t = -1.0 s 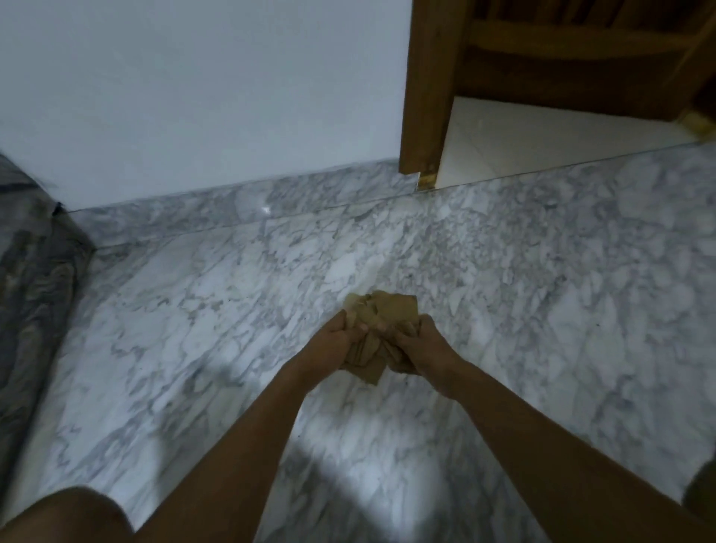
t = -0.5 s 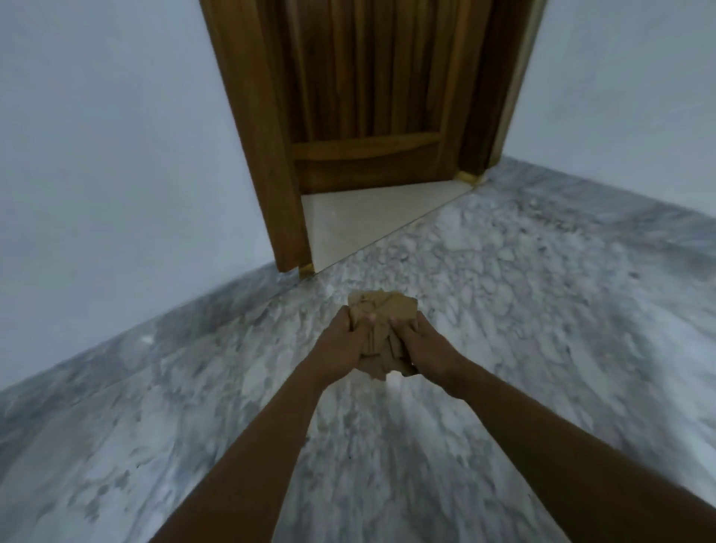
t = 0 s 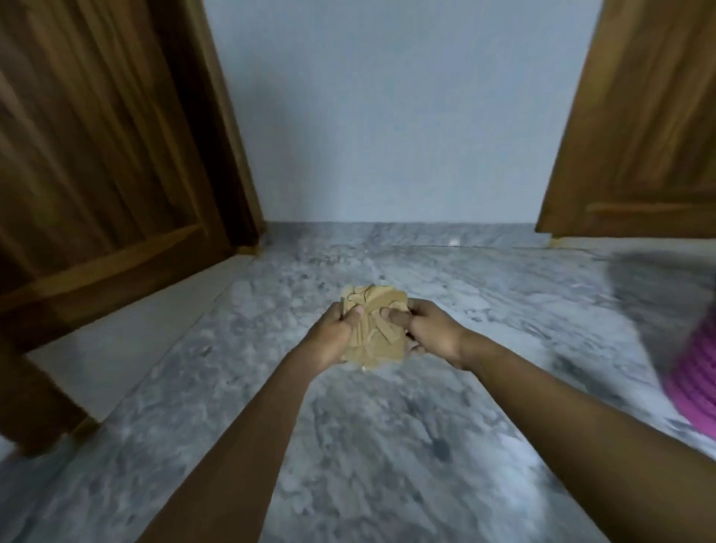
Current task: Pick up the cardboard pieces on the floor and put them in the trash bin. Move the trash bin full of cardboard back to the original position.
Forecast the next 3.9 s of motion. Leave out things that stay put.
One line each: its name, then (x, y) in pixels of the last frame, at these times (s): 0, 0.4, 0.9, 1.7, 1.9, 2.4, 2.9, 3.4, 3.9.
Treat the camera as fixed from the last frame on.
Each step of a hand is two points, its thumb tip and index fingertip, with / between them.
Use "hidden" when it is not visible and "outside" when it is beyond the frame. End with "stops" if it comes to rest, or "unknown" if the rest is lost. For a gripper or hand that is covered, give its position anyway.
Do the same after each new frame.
bunch of brown cardboard pieces: (374, 325) (699, 297) outside hidden hidden hidden hidden hidden hidden
pink trash bin with black liner: (697, 378) (697, 378) (697, 378) outside outside hidden hidden hidden hidden
left hand: (360, 300)/(357, 305) (672, 285)/(680, 296) outside outside outside unknown
right hand: (381, 309)/(382, 316) outside outside outside unknown

